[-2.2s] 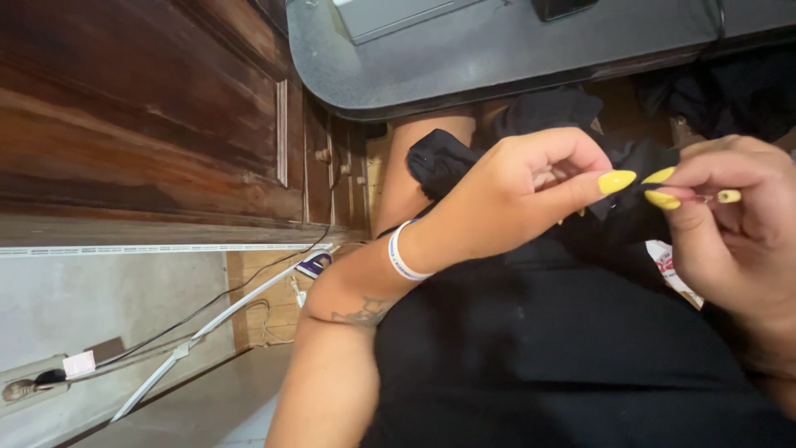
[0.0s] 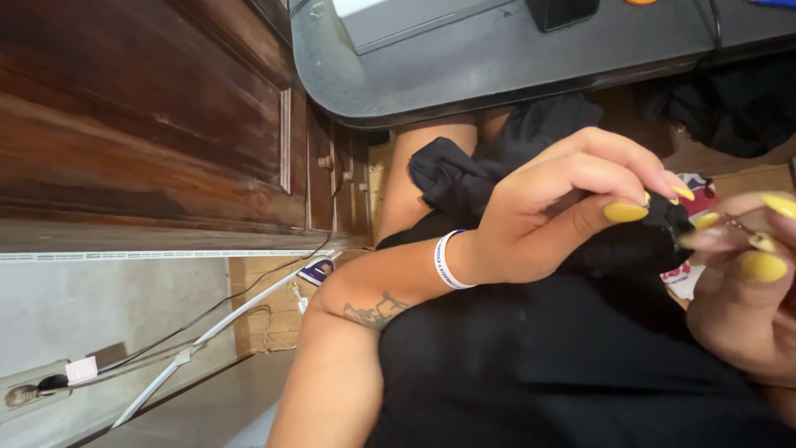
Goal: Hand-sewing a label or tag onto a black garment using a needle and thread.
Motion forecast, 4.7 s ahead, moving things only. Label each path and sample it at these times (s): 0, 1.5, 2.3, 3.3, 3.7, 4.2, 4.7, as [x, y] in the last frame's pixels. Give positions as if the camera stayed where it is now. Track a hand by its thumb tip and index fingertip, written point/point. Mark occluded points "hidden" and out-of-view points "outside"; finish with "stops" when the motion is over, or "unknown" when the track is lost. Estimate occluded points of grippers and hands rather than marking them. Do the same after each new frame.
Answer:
black garment: [585, 243] [511, 159] [504, 168] [500, 167] [588, 239] [596, 238] [624, 214]
yellow-handled seam ripper: [754, 236] [719, 253] [745, 272] [720, 252] [687, 188] [692, 247] [757, 171]
left hand: [617, 204]/[641, 205] [635, 215]/[660, 222] [656, 241]/[672, 233] [635, 212]/[646, 227] [604, 194]/[614, 200] [628, 201]/[568, 179] [617, 201]/[636, 188]
right hand: [769, 255]/[751, 212] [722, 259]/[760, 256] [739, 264]/[756, 297] [738, 268]/[758, 259] [645, 210]/[645, 182] [642, 210]/[647, 202] [700, 166]/[703, 164]

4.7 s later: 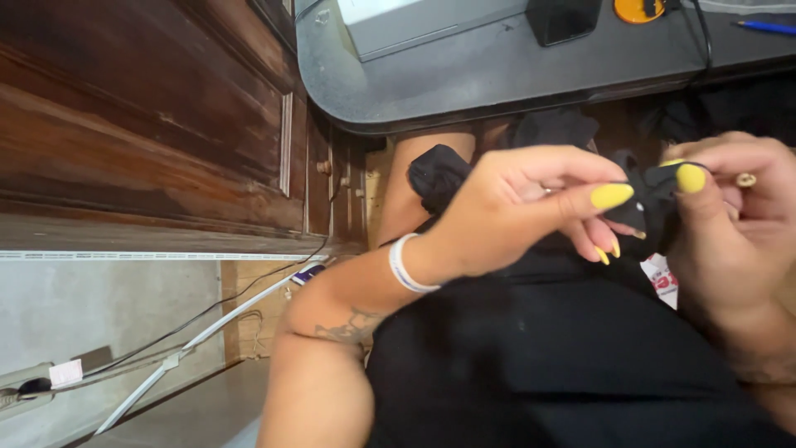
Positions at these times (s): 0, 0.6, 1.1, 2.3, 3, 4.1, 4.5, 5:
black garment: [616, 218] [601, 248] [533, 144] [538, 145] [540, 147] [528, 150] [525, 149] [610, 233]
yellow-handled seam ripper: [739, 180] [723, 224] [711, 256] [679, 247] [717, 228] [679, 215] [678, 215] [699, 196]
left hand: [610, 203]/[628, 192] [634, 216]/[651, 198] [623, 219]/[658, 213] [626, 230]/[657, 219] [617, 216]/[645, 209] [626, 208]/[648, 202] [623, 210]/[645, 206] [598, 194]/[632, 186]
right hand: [686, 175]/[689, 173] [794, 223]/[766, 169] [736, 279]/[724, 259] [680, 261]/[699, 244] [736, 253]/[735, 233] [700, 229]/[707, 217] [697, 230]/[707, 219] [773, 203]/[769, 158]

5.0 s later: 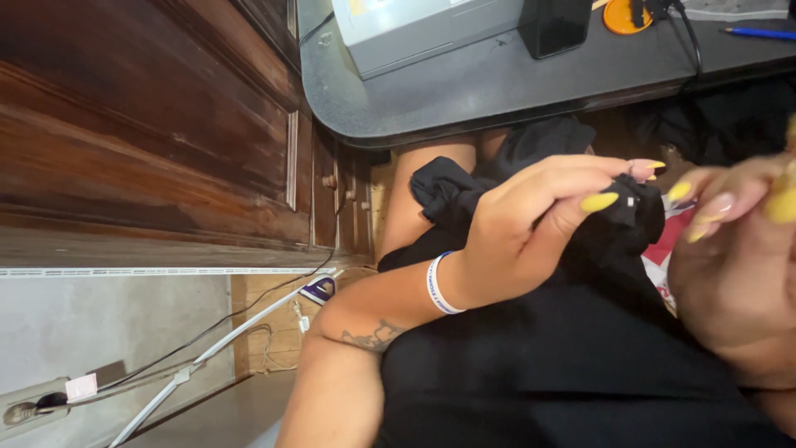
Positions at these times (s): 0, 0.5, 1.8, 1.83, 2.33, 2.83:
black garment: [597, 236] [563, 230] [579, 191] [579, 182] [518, 70] [527, 49]
yellow-handled seam ripper: [686, 198] [706, 179] hidden hidden outside hidden
left hand: [583, 199]/[617, 190] [549, 182]/[571, 198] [533, 183]/[542, 181] [532, 168]/[544, 165] outside outside
right hand: [760, 202]/[753, 159] [620, 212]/[678, 190] unknown

